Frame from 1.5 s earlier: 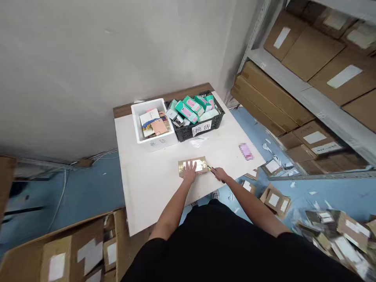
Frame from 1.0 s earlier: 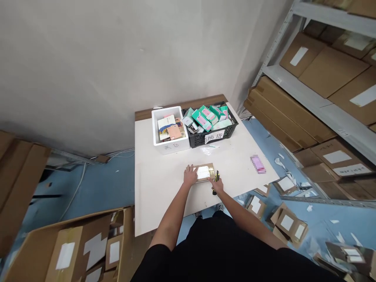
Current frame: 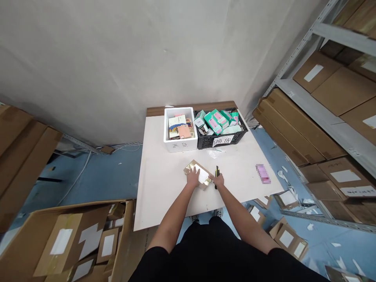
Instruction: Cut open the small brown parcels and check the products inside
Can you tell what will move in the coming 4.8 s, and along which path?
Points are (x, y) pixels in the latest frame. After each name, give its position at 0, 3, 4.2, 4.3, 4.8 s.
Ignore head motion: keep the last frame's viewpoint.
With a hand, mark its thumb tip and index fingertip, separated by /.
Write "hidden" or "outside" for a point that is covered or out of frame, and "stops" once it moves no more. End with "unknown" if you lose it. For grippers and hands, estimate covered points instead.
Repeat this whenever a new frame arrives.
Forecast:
black and yellow utility knife: (217, 175) (207, 189) (205, 182) (210, 191) (216, 182)
left hand: (199, 185)/(200, 170) (185, 182)/(182, 174) (198, 188)/(195, 169) (199, 188)/(195, 169) (203, 189)/(195, 174)
right hand: (208, 176)/(215, 175) (203, 180)/(204, 183) (203, 188)/(204, 182) (209, 196)/(207, 187) (210, 185)/(218, 178)

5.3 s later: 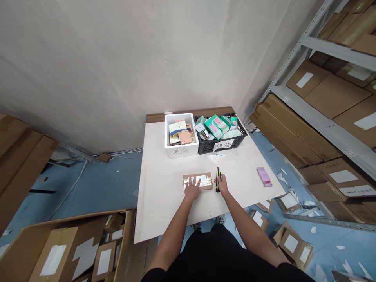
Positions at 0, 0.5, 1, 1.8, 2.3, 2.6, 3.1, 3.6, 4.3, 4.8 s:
small brown taped parcel: (197, 183) (198, 180) (197, 181) (204, 184) (202, 182) (202, 182) (202, 182) (203, 180) (203, 179) (205, 182)
black and yellow utility knife: (218, 180) (219, 185) (225, 194) (218, 186) (220, 176) (223, 187) (228, 199) (228, 178) (231, 182) (231, 182)
left hand: (201, 188)/(200, 177) (202, 187)/(200, 178) (201, 184)/(199, 176) (197, 189)/(204, 179) (204, 188)/(201, 178) (204, 188)/(201, 178) (204, 184)/(201, 177) (200, 179)/(194, 172) (201, 180)/(195, 177) (198, 180)/(199, 185)
right hand: (218, 173)/(217, 175) (213, 175)/(215, 184) (223, 184)/(221, 191) (210, 187)/(217, 187) (218, 172)/(219, 176) (218, 177)/(220, 186) (225, 188)/(224, 197) (226, 180)/(231, 175) (210, 185)/(208, 177) (209, 183)/(210, 176)

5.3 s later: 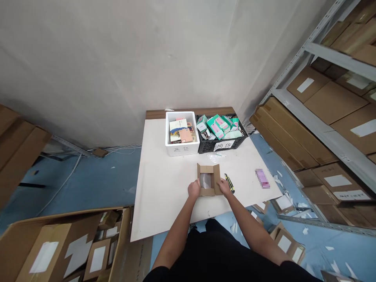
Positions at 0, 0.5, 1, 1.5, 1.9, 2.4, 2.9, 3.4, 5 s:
small brown taped parcel: (207, 181) (206, 182) (208, 179) (210, 180) (212, 180) (212, 180) (201, 180) (182, 187) (180, 188)
translucent plastic wrapping: (206, 181) (206, 181) (206, 181) (206, 181) (207, 181) (205, 186) (206, 173) (204, 176) (227, 166)
left hand: (198, 180)/(198, 183) (204, 190)/(206, 189) (208, 188)/(207, 191) (213, 199)/(213, 198) (213, 199)/(214, 198) (213, 199)/(214, 199) (202, 198)/(204, 197) (176, 207)/(177, 200) (210, 183)/(210, 182)
right hand: (217, 181)/(214, 178) (213, 181)/(210, 174) (210, 174)/(208, 164) (215, 178)/(210, 170) (208, 180)/(205, 173) (207, 188)/(205, 179) (213, 167)/(209, 166) (214, 182)/(209, 171) (218, 193)/(211, 184)

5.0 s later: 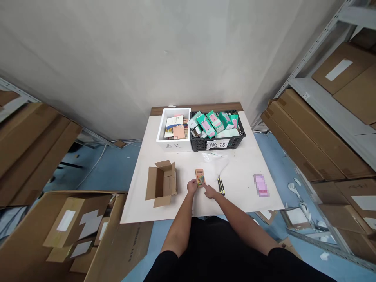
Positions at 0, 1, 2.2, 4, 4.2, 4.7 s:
translucent plastic wrapping: (219, 167) (219, 167) hidden (215, 174) (207, 174) (165, 163)
small orange product box: (200, 177) (201, 152) (189, 153) (177, 131) stops
left hand: (198, 182)/(198, 181) (202, 166)/(201, 159) (184, 164)/(181, 154) (215, 189)/(219, 179) (204, 192)/(210, 188) (165, 204)/(165, 195)
right hand: (204, 194)/(200, 183) (208, 169)/(206, 158) (195, 162)/(195, 156) (218, 178)/(216, 178) (210, 179)/(211, 180) (162, 180)/(159, 177)

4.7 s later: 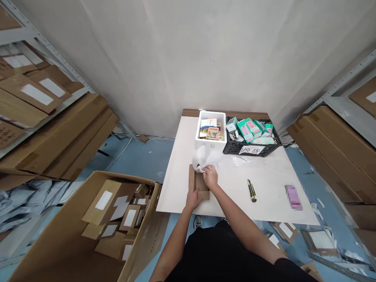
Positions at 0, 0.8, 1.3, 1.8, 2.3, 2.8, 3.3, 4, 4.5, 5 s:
small brown taped parcel: (199, 183) (215, 176) (263, 176) (358, 251) (318, 254) (299, 255) stops
translucent plastic wrapping: (206, 158) (214, 178) (259, 179) (349, 246) hidden hidden hidden hidden hidden hidden
left hand: (201, 197)/(200, 189) (208, 190)/(211, 190) (251, 192)/(254, 191) (341, 255)/(343, 256) (356, 262)/(367, 262) (302, 231)/(310, 226) (209, 220)/(211, 207) (90, 277)/(83, 264) (89, 235)/(83, 227) (125, 222)/(121, 220)
right hand: (204, 174)/(201, 170) (218, 195)/(216, 188) (262, 199)/(261, 194) (348, 275)/(349, 268) outside/(369, 275) (318, 230)/(316, 219) (223, 215)/(220, 202) (120, 236)/(107, 226) (110, 205)/(100, 198) (122, 203)/(115, 198)

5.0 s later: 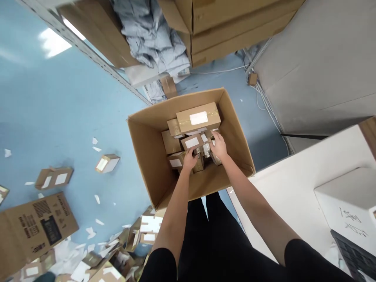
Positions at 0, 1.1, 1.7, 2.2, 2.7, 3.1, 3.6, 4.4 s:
small brown parcel with white label: (192, 143) (200, 143) (201, 141) (282, 194) (297, 250) (306, 257) (307, 246) (301, 240)
right hand: (211, 142)/(211, 130) (207, 150)/(209, 140) (212, 151)/(214, 141) (280, 207)/(293, 202) (288, 259)/(298, 253) (295, 264)/(300, 256) (300, 256)/(297, 251) (303, 281)/(305, 278)

